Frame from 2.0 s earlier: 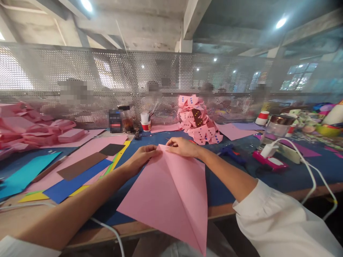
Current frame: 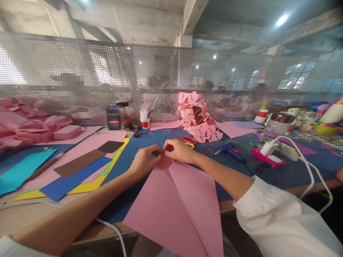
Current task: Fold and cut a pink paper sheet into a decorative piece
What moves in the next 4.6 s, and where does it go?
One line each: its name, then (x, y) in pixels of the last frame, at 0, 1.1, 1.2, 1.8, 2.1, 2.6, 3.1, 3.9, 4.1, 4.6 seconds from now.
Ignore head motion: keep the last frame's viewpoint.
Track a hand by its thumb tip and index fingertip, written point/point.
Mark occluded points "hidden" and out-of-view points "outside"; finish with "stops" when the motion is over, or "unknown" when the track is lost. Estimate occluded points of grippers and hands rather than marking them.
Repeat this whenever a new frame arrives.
creased pink paper sheet: (177, 196) (176, 194) (176, 195) (176, 196) (173, 194) (172, 189) stops
left hand: (160, 156)/(163, 156) (159, 153)/(161, 155) (159, 153)/(162, 155) (159, 154)/(162, 154) (159, 152)/(160, 153) (158, 154)/(160, 154) (162, 163)/(165, 163) stops

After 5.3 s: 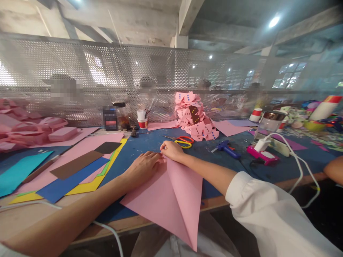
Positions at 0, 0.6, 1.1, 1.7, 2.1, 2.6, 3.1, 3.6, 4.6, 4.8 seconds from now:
right hand: (164, 151)/(161, 150) (164, 151)/(161, 150) (164, 151)/(161, 150) (162, 150)/(161, 150) (163, 151)/(161, 149) (163, 150)/(164, 149) (166, 151)/(165, 149) (166, 151)/(164, 150) (171, 153)/(171, 150) (172, 153)/(170, 150)

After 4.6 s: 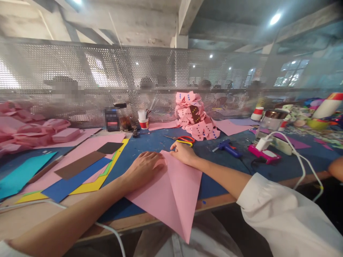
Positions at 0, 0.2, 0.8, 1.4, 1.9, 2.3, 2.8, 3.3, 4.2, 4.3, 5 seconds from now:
creased pink paper sheet: (169, 184) (170, 184) (170, 184) (169, 184) (170, 184) (169, 180) (169, 179) (169, 179) (169, 177) stops

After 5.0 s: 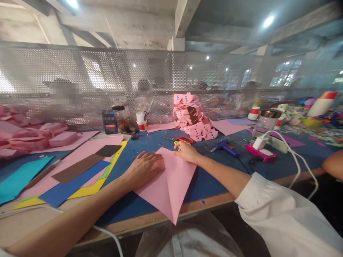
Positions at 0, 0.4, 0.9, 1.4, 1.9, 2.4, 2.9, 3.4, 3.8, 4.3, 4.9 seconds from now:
creased pink paper sheet: (167, 176) (167, 176) (167, 176) (164, 173) (165, 173) (165, 171) (164, 170) (165, 170) (163, 168) stops

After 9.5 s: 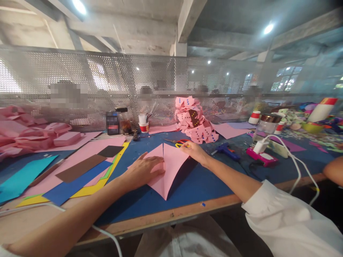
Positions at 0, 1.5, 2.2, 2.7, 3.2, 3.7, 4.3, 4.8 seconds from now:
right hand: (180, 148)/(182, 150) (183, 154)/(179, 154) (182, 155)/(179, 156) (182, 154)/(179, 155) (178, 153)/(176, 154) (180, 156)/(176, 157) stops

